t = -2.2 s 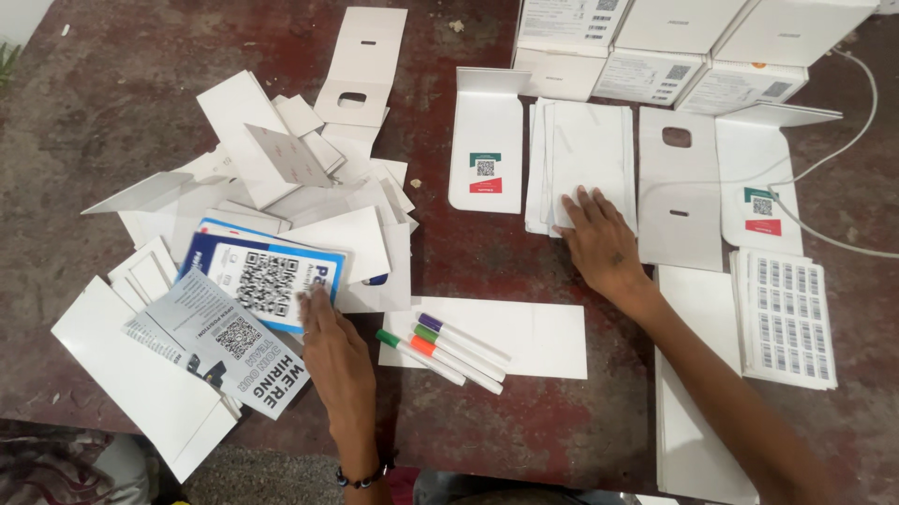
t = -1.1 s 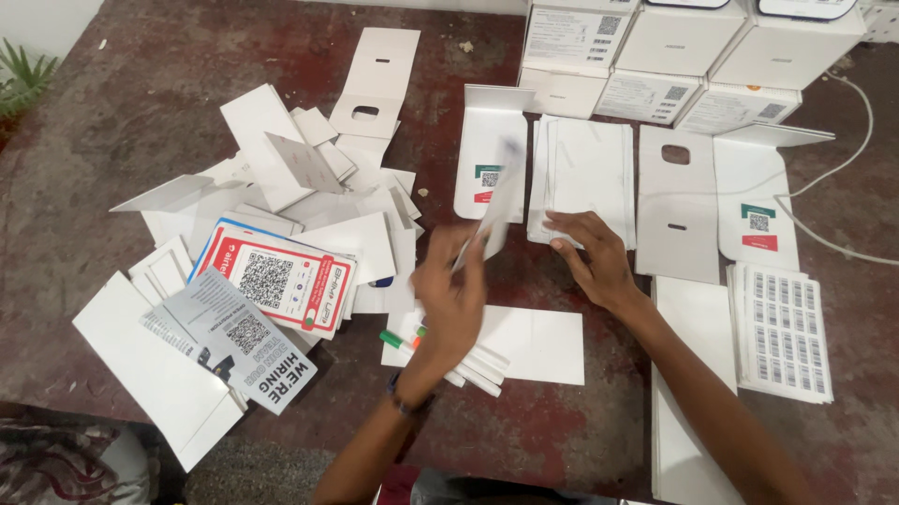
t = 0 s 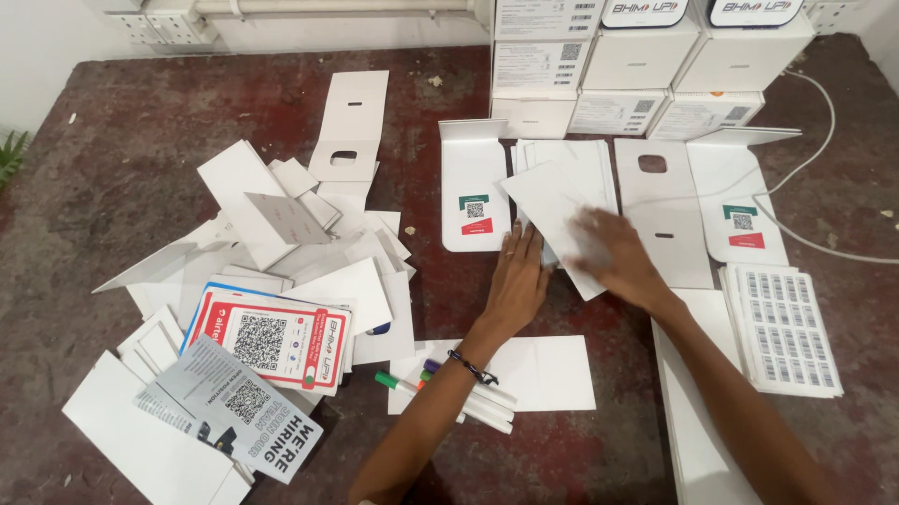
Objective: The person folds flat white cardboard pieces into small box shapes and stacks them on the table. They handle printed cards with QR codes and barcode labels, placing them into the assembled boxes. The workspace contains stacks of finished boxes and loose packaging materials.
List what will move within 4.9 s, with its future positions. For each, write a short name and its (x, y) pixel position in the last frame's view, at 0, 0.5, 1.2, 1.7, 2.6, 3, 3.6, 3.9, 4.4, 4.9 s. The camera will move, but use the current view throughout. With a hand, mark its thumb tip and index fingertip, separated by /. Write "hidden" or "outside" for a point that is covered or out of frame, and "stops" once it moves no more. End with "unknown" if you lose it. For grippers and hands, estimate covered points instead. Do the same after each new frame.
blue Paytm QR card with white back: (562, 219) (566, 209) (567, 191) stops
white L-shaped folded stand: (288, 223) (288, 223) (288, 223) (288, 223) (354, 166) (467, 195) (467, 187) stops
long flat white cardboard piece: (244, 199) (244, 199) (244, 199) (244, 199) (244, 199) (244, 199) (244, 199) (244, 199) (244, 199) (231, 212)
left hand: (552, 264)/(536, 228) (550, 261)/(538, 234) (538, 264)/(530, 229) (325, 201)/(268, 184) (318, 173)/(290, 160) (453, 163)/(413, 163) (484, 257)/(439, 207) (490, 251)/(444, 204) (368, 205)/(347, 177) (282, 241)/(276, 228)
right hand: (569, 266)/(576, 219) (623, 226)/(608, 206) (559, 253)/(544, 233) (535, 254)/(542, 237) (536, 253)/(543, 232) (541, 252)/(548, 232) (538, 256)/(542, 237) stops

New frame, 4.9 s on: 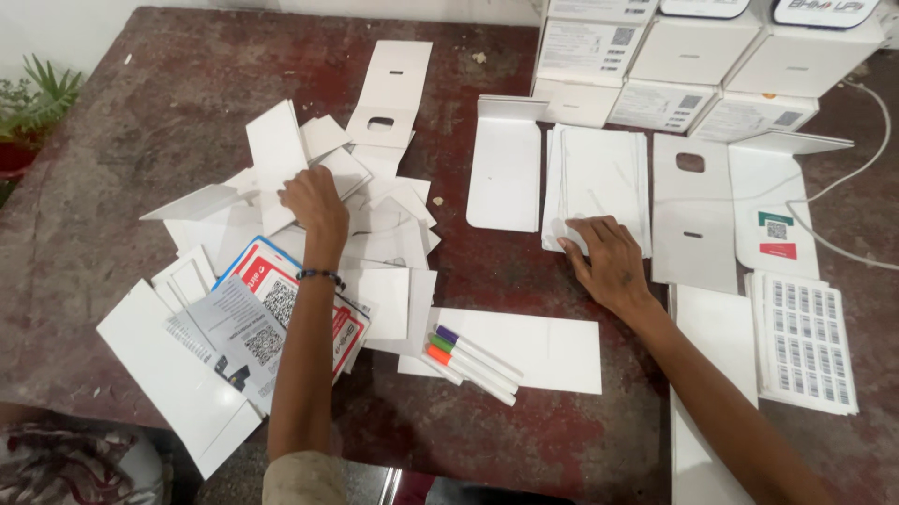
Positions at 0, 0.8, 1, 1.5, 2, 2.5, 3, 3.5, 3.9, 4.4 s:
long flat white cardboard piece: (279, 163) (601, 158) (651, 208) (722, 420) (722, 404) stops
long flat white cardboard piece: hidden (292, 166) (292, 166) (292, 166) (292, 166) (292, 166) (292, 166) (292, 166) (293, 163) (605, 316)
left hand: (320, 201)/(316, 188) (513, 201)/(521, 198) (588, 285)/(585, 281) outside/(663, 431) outside/(684, 442) outside/(688, 442) (567, 418)/(554, 367) (341, 214)/(298, 190) (337, 190)/(279, 162) (570, 396)/(576, 350)
right hand: (564, 241)/(572, 226) (601, 228)/(598, 203) (647, 257)/(642, 232) (741, 450)/(772, 418) (740, 437)/(771, 410) (738, 431)/(767, 403) (620, 382)/(638, 347) (492, 400)/(500, 354) (497, 400)/(504, 352) (633, 384)/(620, 378)

